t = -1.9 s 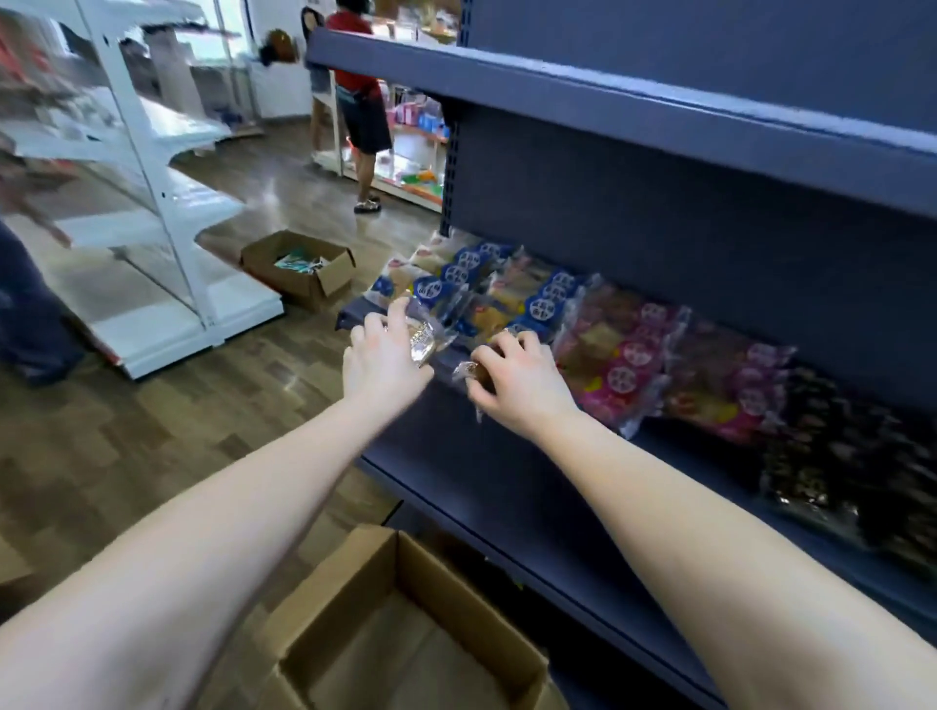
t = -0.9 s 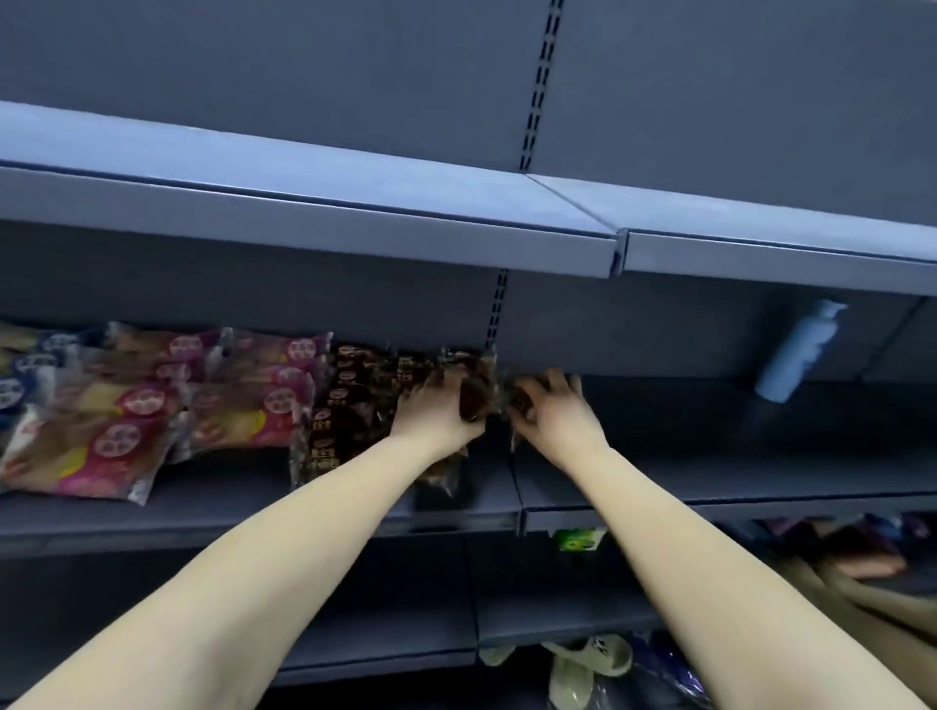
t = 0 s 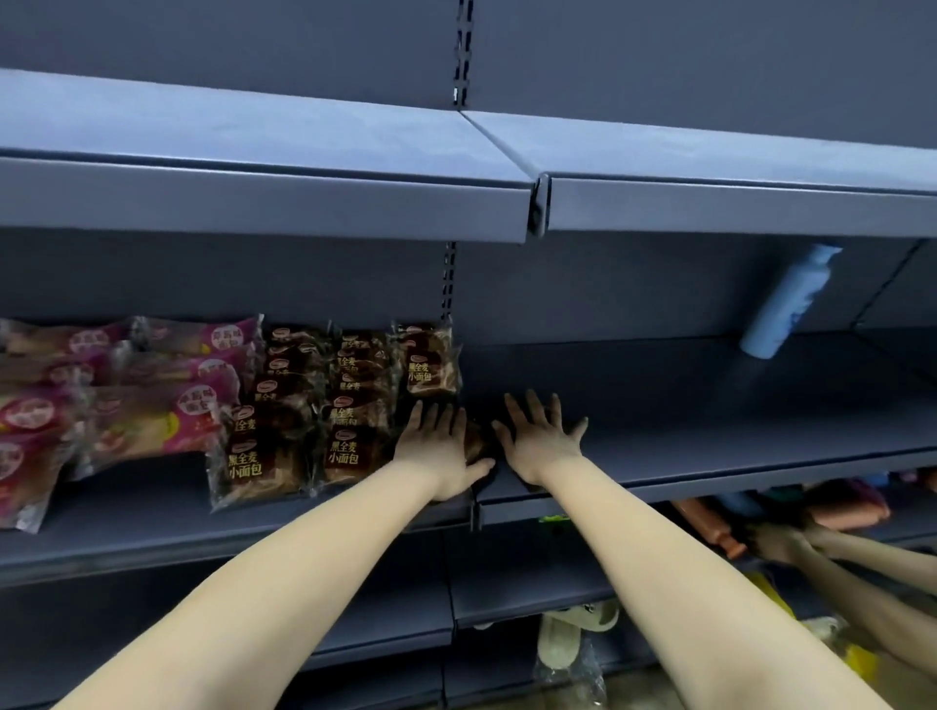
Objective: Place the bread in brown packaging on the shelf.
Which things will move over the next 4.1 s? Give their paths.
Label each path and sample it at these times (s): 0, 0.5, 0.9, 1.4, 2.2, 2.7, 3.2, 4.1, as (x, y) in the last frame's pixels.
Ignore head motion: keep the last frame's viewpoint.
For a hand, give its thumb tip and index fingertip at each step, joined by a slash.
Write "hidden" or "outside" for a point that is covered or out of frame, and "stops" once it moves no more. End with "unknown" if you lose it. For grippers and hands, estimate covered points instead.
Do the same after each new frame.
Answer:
bread in brown packaging: (470, 439) (445, 450) (443, 399) (454, 378) (471, 352) (439, 390) (424, 390) (418, 389)
left hand: (491, 453)/(461, 402) (449, 403)/(449, 383) (454, 421)/(451, 384) (440, 354)/(430, 323) (463, 382)/(455, 345) (439, 382)/(442, 374) (393, 363)/(402, 351) (385, 376)/(370, 342)
right hand: (498, 420)/(507, 392) (462, 470)/(444, 414) (452, 411)/(463, 390) (459, 394)/(478, 342) (488, 362)/(496, 327) (462, 405)/(451, 349) (455, 416)/(436, 355) (419, 418)/(419, 352)

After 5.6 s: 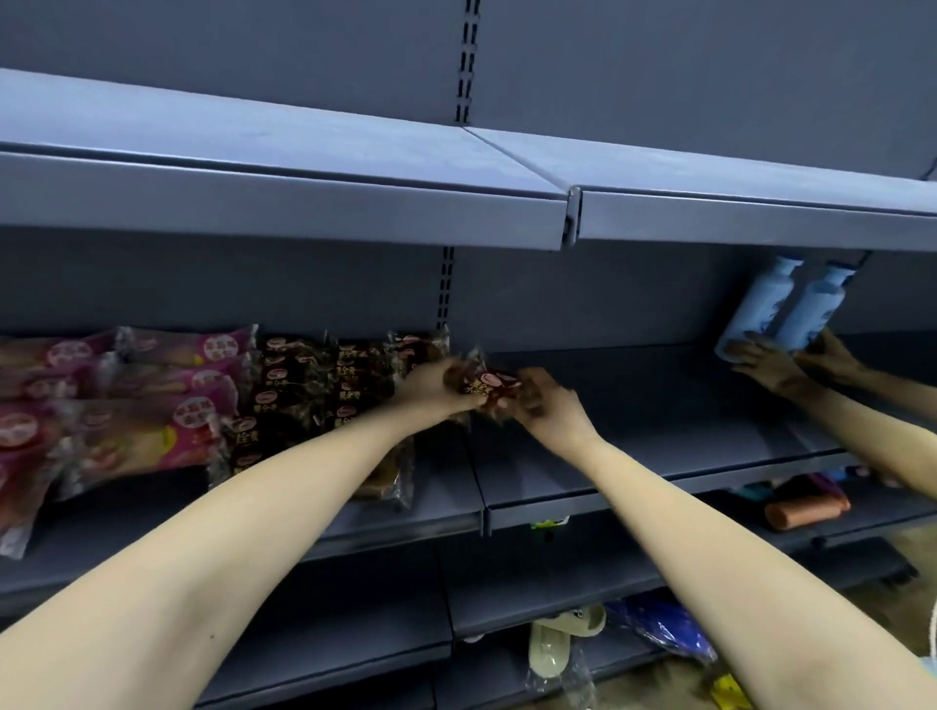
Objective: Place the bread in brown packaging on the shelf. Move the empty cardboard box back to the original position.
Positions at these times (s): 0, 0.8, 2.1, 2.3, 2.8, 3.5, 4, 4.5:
bread in brown packaging: (495, 388) (440, 428) (447, 429) (447, 429) (447, 429) hidden hidden hidden
left hand: (488, 398)/(475, 373) (402, 420)/(388, 377) (240, 487)/(206, 445) (191, 547)/(154, 501) (155, 545)/(110, 495) outside outside outside
right hand: (500, 402)/(514, 376) (441, 441)/(428, 393) (278, 460)/(280, 417) (227, 512)/(225, 466) (214, 538)/(199, 479) outside outside outside

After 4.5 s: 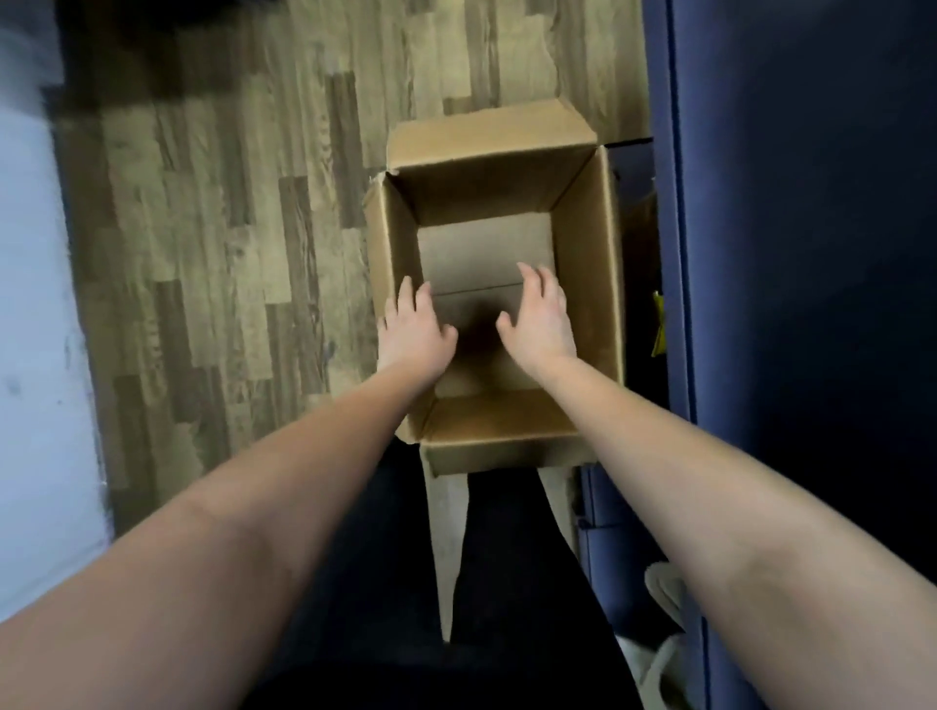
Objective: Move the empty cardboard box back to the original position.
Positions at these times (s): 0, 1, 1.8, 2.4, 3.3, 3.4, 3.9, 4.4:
empty open cardboard box: (490, 293) (470, 279) (3, 6) outside outside outside outside outside
left hand: (445, 324)/(421, 279) (337, 287)/(302, 250) outside outside outside outside outside outside
right hand: (505, 311)/(526, 260) (586, 269)/(611, 226) outside outside outside outside outside outside

